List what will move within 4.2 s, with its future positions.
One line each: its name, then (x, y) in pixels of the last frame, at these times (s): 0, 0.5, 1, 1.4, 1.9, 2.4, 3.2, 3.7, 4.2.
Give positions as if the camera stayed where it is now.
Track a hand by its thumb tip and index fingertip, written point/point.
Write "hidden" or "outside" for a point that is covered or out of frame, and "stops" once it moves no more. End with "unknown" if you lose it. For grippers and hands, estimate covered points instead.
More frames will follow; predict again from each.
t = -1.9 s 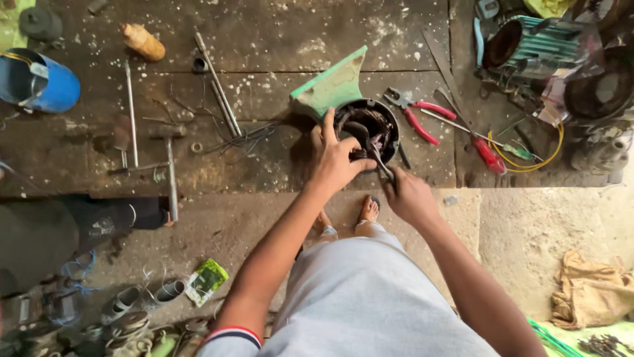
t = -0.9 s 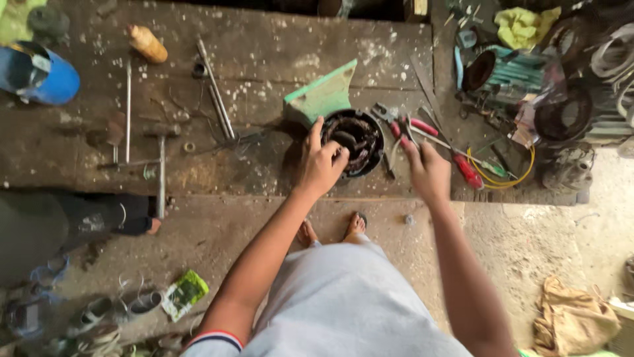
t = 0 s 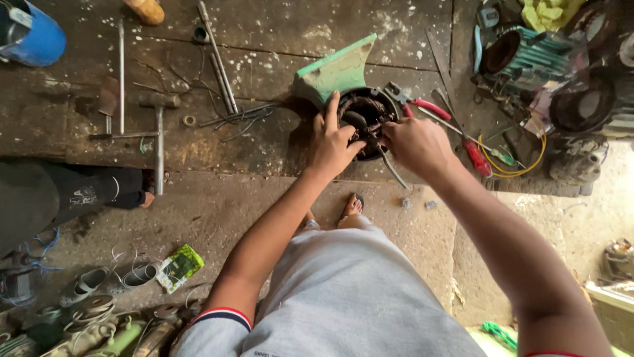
motor housing with green base: (355, 99) (354, 97) (356, 98) (357, 99) (368, 99) (383, 98) (386, 100) (393, 98) (382, 98)
dark metal cutting pliers: (385, 150) (382, 158) (376, 159) (360, 205) (392, 106) (399, 107) (470, 109) stops
red-handled screwdriver: (466, 140) (466, 140) (466, 140) (466, 140) (466, 140) (466, 140) (466, 140) (479, 138) (484, 121)
left hand: (361, 146)/(350, 135) (363, 147)/(348, 137) (362, 143)/(349, 136) (365, 149)/(363, 133) (375, 135)/(364, 125) (387, 134)/(371, 113) (427, 147)/(396, 113) (422, 149)/(415, 119) (356, 99)/(349, 87)
right hand: (384, 140)/(392, 138) (390, 168)/(384, 169) (384, 183)/(369, 179) (365, 217)/(365, 201) (385, 144)/(413, 106) (413, 130)/(427, 106) (478, 122)/(486, 107) (482, 151)/(495, 134) (517, 131)/(514, 111)

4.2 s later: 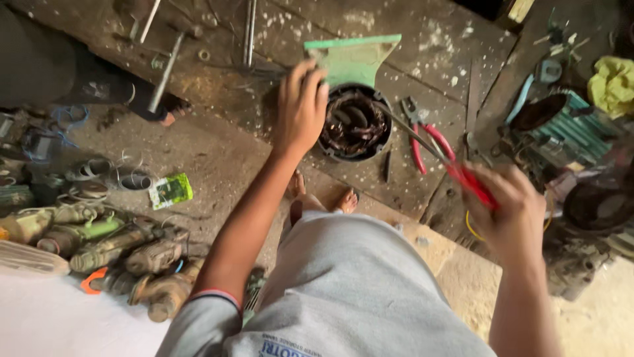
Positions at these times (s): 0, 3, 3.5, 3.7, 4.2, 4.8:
motor housing with green base: (354, 96) (345, 94) (344, 92) (349, 93) (340, 89) (346, 97)
red-handled screwdriver: (446, 164) (371, 40) (365, 112) (354, 133) (478, 135) (438, 138)
left hand: (326, 86)/(323, 71) (357, 10)/(350, 29) (355, 3)/(344, 23) (353, 5)/(343, 26) (353, 115)/(346, 82) (360, 164)/(354, 110)
right hand: (468, 187)/(472, 165) outside (348, 86)/(355, 102) (333, 125)/(345, 131) (548, 151)/(530, 157) (453, 180)/(467, 169)

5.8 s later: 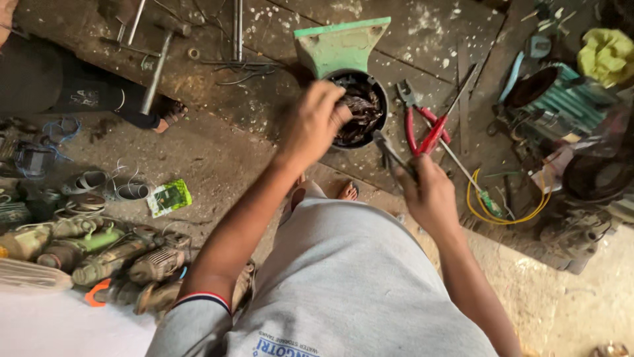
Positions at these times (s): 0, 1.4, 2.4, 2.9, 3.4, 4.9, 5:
motor housing with green base: (346, 83) (327, 69) (327, 68) (329, 68) stops
dark metal cutting pliers: (392, 156) (343, 140) (335, 142) (336, 130) (332, 143) (396, 63) (392, 61)
left hand: (350, 115)/(340, 89) (318, 118)/(320, 99) (325, 105)/(319, 107) (310, 91)/(320, 110) (310, 90)/(318, 102) (327, 117)/(320, 112) (330, 119)/(321, 104)
right hand: (401, 170)/(411, 168) (334, 156)/(326, 159) (327, 155)/(326, 153) (334, 143)/(330, 146) (334, 147)/(326, 156) (378, 78)/(389, 84) (380, 74)/(392, 82)

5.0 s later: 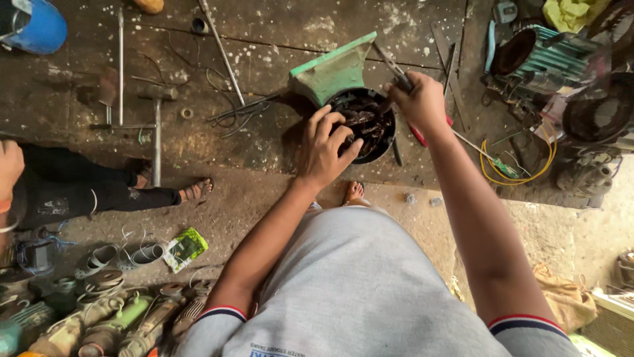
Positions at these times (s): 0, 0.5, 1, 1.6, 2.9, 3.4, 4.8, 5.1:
dark metal cutting pliers: (395, 69) (401, 149) (375, 153) (362, 153) (363, 156) (369, 158) (370, 158) (366, 152)
left hand: (360, 143)/(348, 132) (361, 172)/(349, 115) (358, 167)/(355, 123) (356, 166)/(352, 124) (345, 166)/(346, 124) (347, 167)/(346, 125) (349, 166)/(348, 135) (348, 165)/(348, 135)
right hand: (390, 86)/(403, 90) (396, 158)/(406, 174) (381, 161)/(389, 157) (382, 140)/(381, 136) (360, 184)/(359, 182) (371, 177)/(379, 173) (368, 168)/(367, 177) (382, 157)/(372, 169)

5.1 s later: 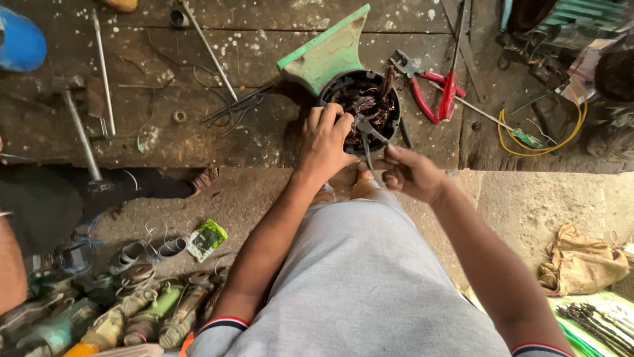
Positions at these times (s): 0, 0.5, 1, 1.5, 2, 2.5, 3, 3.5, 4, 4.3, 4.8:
dark metal cutting pliers: (371, 140) (397, 162) (379, 48) (365, 53) (435, 75) (389, 133) (378, 126) (374, 126) (371, 129) (370, 128) (373, 137)
left hand: (353, 156)/(350, 125) (360, 157)/(356, 118) (364, 158)/(359, 121) (367, 159)/(359, 122) (373, 156)/(357, 99) (372, 156)/(352, 106) (358, 161)/(344, 106) (354, 161)/(341, 105) (346, 157)/(340, 105) stops
right hand: (390, 143)/(380, 157) (409, 176)/(406, 184) (373, 110)/(394, 78) (379, 95)/(389, 75) (440, 98)/(453, 101) (396, 124)/(402, 116) (383, 105)/(379, 97) (383, 142)/(389, 144) (378, 155)/(372, 164) (372, 153)/(367, 165) (365, 162)/(364, 169)

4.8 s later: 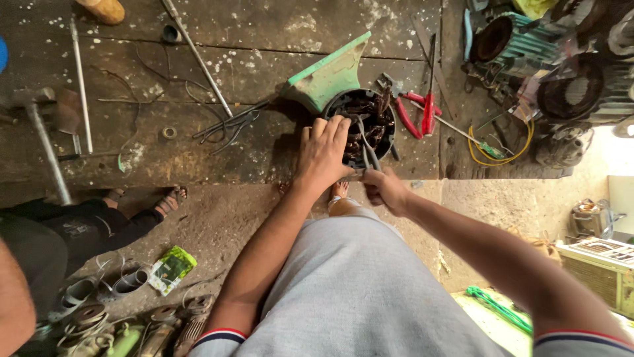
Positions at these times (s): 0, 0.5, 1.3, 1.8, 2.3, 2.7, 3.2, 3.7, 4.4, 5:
motor housing with green base: (347, 101) (348, 101) (349, 102) (354, 99) (359, 103) (348, 101) (355, 116) (352, 86) (340, 92) (345, 103)
dark metal cutting pliers: (369, 151) (369, 144) (463, 110) (432, 97) (441, 96) stops
left hand: (350, 168)/(347, 119) (354, 171)/(350, 111) (359, 172)/(356, 124) (364, 170)/(358, 116) (303, 96)/(288, 74) (297, 71)/(288, 56) (383, 39)/(356, 46) (389, 41)/(380, 33) (387, 153)/(362, 144) (363, 158)/(352, 147)
right hand: (363, 174)/(361, 181) (379, 165)/(392, 175) (480, 122)/(484, 122) (457, 116)/(463, 110) (410, 150)/(409, 138) (384, 174)/(401, 116) (405, 159)/(359, 151) (421, 138)/(378, 154) (446, 120)/(446, 105) (423, 121)/(435, 96)

